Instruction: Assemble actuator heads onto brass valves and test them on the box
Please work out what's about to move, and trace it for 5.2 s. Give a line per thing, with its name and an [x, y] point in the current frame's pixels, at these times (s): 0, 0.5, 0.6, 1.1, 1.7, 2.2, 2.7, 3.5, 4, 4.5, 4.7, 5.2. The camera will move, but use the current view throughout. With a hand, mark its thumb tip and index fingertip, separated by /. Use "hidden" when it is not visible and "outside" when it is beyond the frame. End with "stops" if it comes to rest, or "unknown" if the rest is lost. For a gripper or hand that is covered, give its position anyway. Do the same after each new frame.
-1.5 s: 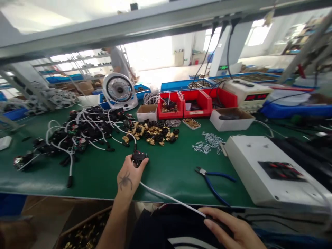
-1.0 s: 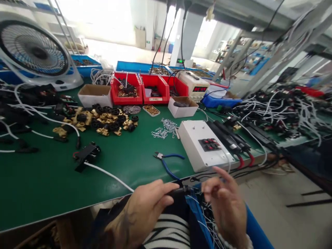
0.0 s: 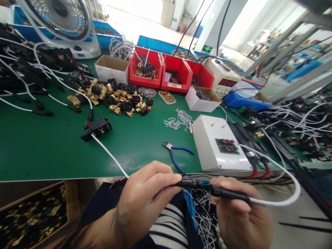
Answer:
black actuator head with white cable: [97, 129] [97, 129] [97, 129] [97, 129] [140, 136] [170, 159] [174, 164] [177, 176] [169, 167] [154, 154] [155, 151] [152, 153]
white test lead with black connector: [228, 194] [217, 186] [213, 185] [192, 186] [190, 197] hidden hidden hidden hidden hidden hidden hidden
brass valve with black collar: hidden hidden hidden hidden hidden hidden hidden hidden hidden hidden [77, 96] [106, 132]
left hand: [178, 183]/[182, 181] [174, 181]/[180, 180] [173, 179]/[179, 178] [138, 143]/[135, 128] [140, 139]/[133, 130] [176, 180]/[163, 139] [179, 194]/[165, 149] [156, 167]/[155, 171] [158, 170]/[156, 170] [85, 102]/[83, 96] [89, 108]/[84, 101] [113, 135]/[110, 128]
right hand: [232, 196]/[219, 185] [219, 186]/[205, 184] [215, 182]/[203, 186] [196, 177]/[187, 199] [240, 114]/[248, 105] [219, 116]/[213, 123] [248, 121]/[229, 112] [176, 200]/[183, 157] [173, 178]/[175, 152] [152, 157]/[160, 144] [152, 157]/[163, 140] [163, 161]/[167, 146]

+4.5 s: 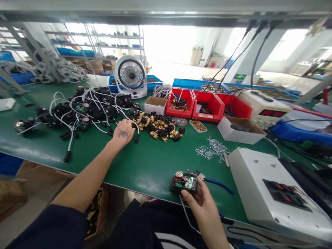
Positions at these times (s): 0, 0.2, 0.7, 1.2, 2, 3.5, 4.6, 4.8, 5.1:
black actuator head with white cable: [185, 183] [186, 181] [185, 182] [185, 182] [188, 182] [187, 175] stops
brass valve with black collar: hidden [131, 125] [147, 154] [203, 199] [217, 206] [203, 215] [201, 220] [201, 216] [196, 216]
left hand: [136, 129]/[135, 126] [137, 133]/[134, 128] [151, 157]/[150, 151] [213, 212]/[201, 190] [190, 170]/[192, 177] [176, 164]/[187, 158] [175, 167]/[187, 163] [175, 168]/[185, 162] [176, 169]/[184, 160]
right hand: [185, 186]/[191, 173] [184, 186]/[194, 171] [196, 193]/[200, 178] [200, 208]/[200, 192] [219, 210]/[207, 194] [217, 222]/[198, 198] [217, 236]/[200, 204] [208, 232]/[199, 200] [204, 226]/[196, 199]

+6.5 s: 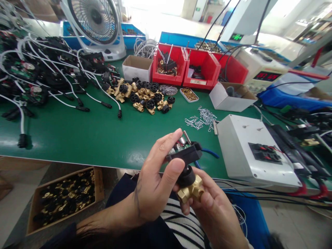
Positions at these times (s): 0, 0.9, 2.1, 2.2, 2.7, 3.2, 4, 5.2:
black actuator head with white cable: [184, 152] [198, 153] [173, 142] [174, 142] [179, 147] [180, 152] [174, 141] [173, 142]
brass valve with black collar: [189, 186] [205, 184] [179, 155] [179, 154] [185, 167] [187, 173] [179, 155] [177, 157]
small metal retaining clip: hidden hidden [193, 129] [194, 127] [191, 147] [183, 157] [177, 148] [176, 147]
dark gray mallet: [232, 92] [232, 92] [232, 92] [232, 92] [232, 92] [232, 92] [232, 91] [236, 125]
left hand: [179, 160]/[181, 132] [205, 193]/[194, 145] [179, 159]/[171, 136] [179, 159]/[172, 136] [186, 172]/[176, 138] [187, 177]/[179, 141] [178, 160]/[171, 134] [178, 161]/[173, 134]
right hand: [204, 191]/[187, 170] [246, 159]/[207, 138] [194, 127]/[195, 128] [193, 126]/[193, 125] [194, 142]/[195, 141] [192, 151]/[188, 154] [238, 84]/[232, 83] [246, 169]/[244, 176]

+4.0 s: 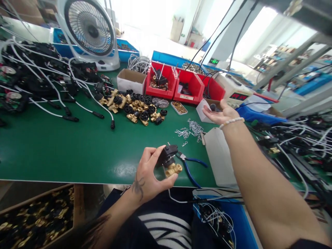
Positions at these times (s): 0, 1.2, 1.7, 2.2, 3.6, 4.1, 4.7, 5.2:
dark gray mallet: [214, 109] [220, 141] [193, 149] [276, 128] [178, 120] [189, 151] [272, 115] [246, 132]
right hand: [218, 103]/[214, 102] [231, 180]/[230, 186] [222, 181]/[229, 191] [240, 178]/[237, 184] [183, 159]/[183, 157] [217, 175]/[224, 187] [253, 163]/[246, 181] [239, 170]/[239, 184]

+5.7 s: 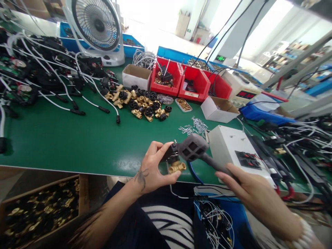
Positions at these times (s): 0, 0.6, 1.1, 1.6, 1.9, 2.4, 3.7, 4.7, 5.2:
small metal retaining clip: [175, 156] [177, 155] [178, 155] [178, 155] [179, 156] hidden [181, 158] stops
dark gray mallet: [193, 147] [219, 138] [217, 140] [238, 136] [251, 138] [181, 140] [232, 135] [195, 154] [227, 146]
left hand: [177, 170]/[175, 143] [178, 170]/[176, 143] [179, 169]/[176, 143] [180, 170]/[177, 143] [179, 169]/[177, 143] [181, 169]/[175, 153] [181, 170]/[175, 148] [183, 169]/[180, 144] [183, 169]/[179, 143]
right hand: [225, 172]/[235, 185] [235, 173]/[240, 184] [228, 172]/[235, 183] [228, 173]/[233, 183] [224, 173]/[229, 182] [184, 173]/[186, 166] [213, 165]/[208, 163] [225, 167]/[228, 187] [231, 164]/[232, 187]

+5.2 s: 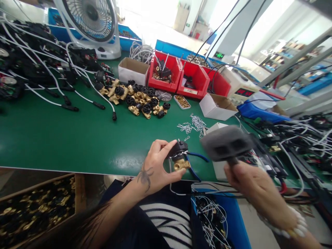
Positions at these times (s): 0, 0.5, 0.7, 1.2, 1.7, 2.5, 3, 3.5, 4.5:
dark gray mallet: [227, 143] [193, 153] [266, 135] [258, 136] [250, 136] [190, 152] [253, 141] [190, 153] [188, 152]
right hand: [231, 162]/[231, 184] [218, 165]/[225, 182] [232, 158]/[230, 178] unknown

